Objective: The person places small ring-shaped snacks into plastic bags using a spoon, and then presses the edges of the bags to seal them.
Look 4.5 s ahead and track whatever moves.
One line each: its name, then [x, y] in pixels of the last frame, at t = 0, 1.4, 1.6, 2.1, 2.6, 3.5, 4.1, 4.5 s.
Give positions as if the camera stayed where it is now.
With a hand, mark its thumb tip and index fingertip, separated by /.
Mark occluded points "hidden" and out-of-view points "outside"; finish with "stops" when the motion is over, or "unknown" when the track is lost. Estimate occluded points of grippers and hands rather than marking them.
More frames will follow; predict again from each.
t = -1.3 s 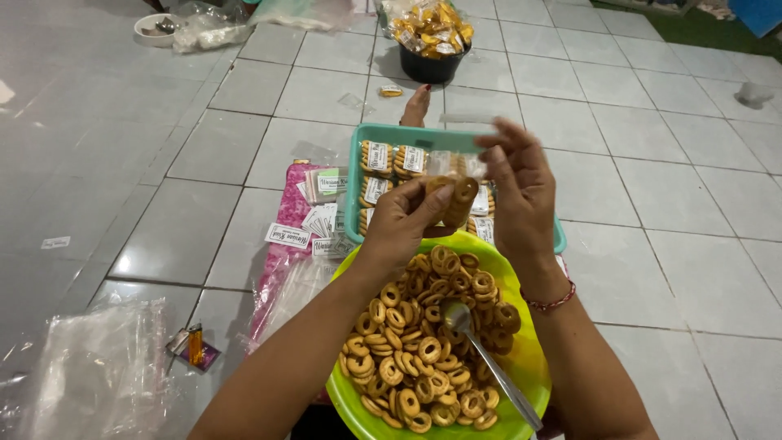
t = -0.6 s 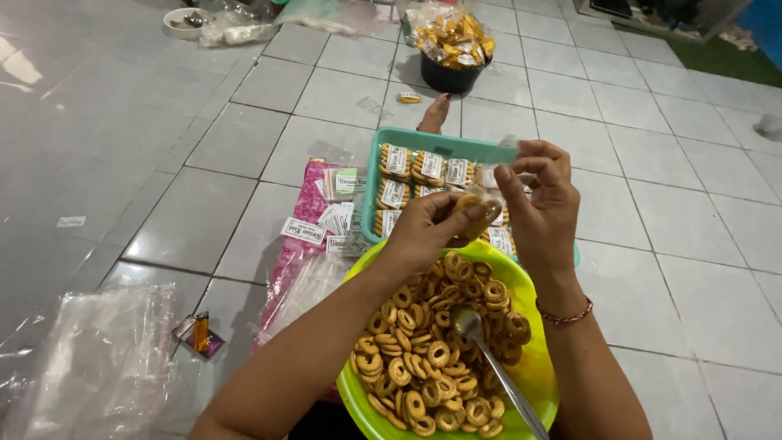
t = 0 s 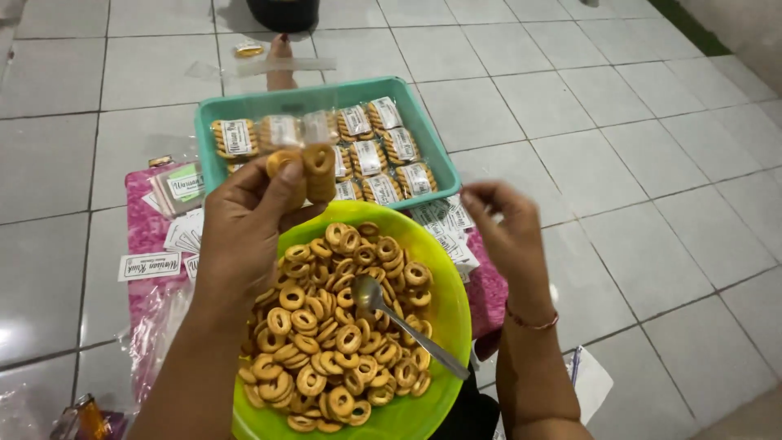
small clear bag of ring snacks: [302, 165] [299, 177] [293, 177] [290, 173] [293, 171] [287, 179] stops
white printed paper label: hidden [276, 16] [274, 63] [290, 99] [288, 139] [299, 161] stops
left hand: [290, 161]/[297, 161] [289, 178]/[302, 166] [279, 174]/[296, 165] [274, 171]/[289, 165] [281, 177]/[290, 160] [273, 188]/[289, 162] [275, 180]/[290, 162] [280, 167]/[293, 165]
right hand: [461, 198]/[460, 192] [317, 15]/outside [307, 62]/[281, 32] [317, 82]/[298, 80] [307, 113]/[290, 122] [313, 163]/[293, 149] [302, 177]/[290, 162] [309, 172]/[294, 161]

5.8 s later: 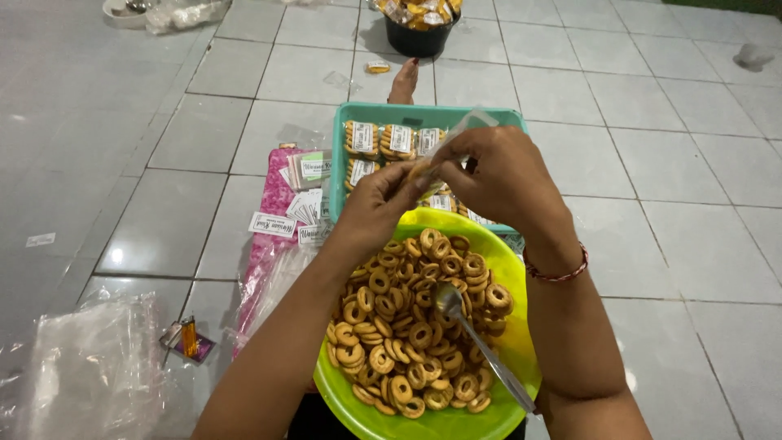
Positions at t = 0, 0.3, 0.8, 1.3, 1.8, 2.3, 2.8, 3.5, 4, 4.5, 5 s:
white printed paper label: [437, 167] [438, 166] [438, 176] [442, 173] [441, 176] [439, 176] [434, 178] [431, 181] stops
right hand: [446, 167]/[440, 165] [435, 180]/[436, 157] [445, 188]/[443, 171] [443, 183]/[437, 171] [440, 181]/[436, 163] [441, 184]/[433, 171] [441, 176]/[435, 171] [440, 175]/[430, 172] [432, 174]/[421, 167] [447, 182]/[443, 174] [443, 178]/[439, 177]

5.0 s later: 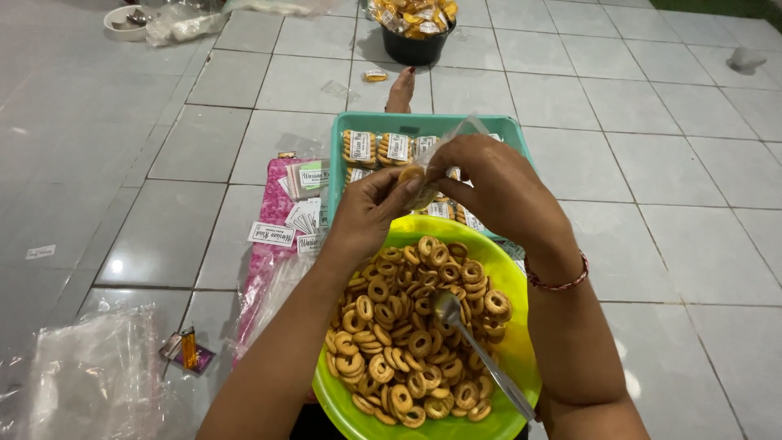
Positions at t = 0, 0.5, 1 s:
small clear bag of ring snacks: [418, 185] [419, 184] [398, 173]
white printed paper label: [425, 192] [425, 191] [403, 181]
left hand: [418, 181]/[422, 172] [414, 180]/[419, 176] [395, 151]/[414, 166]
right hand: [438, 183]/[434, 182] [438, 182]/[431, 176] [407, 154]/[404, 117]

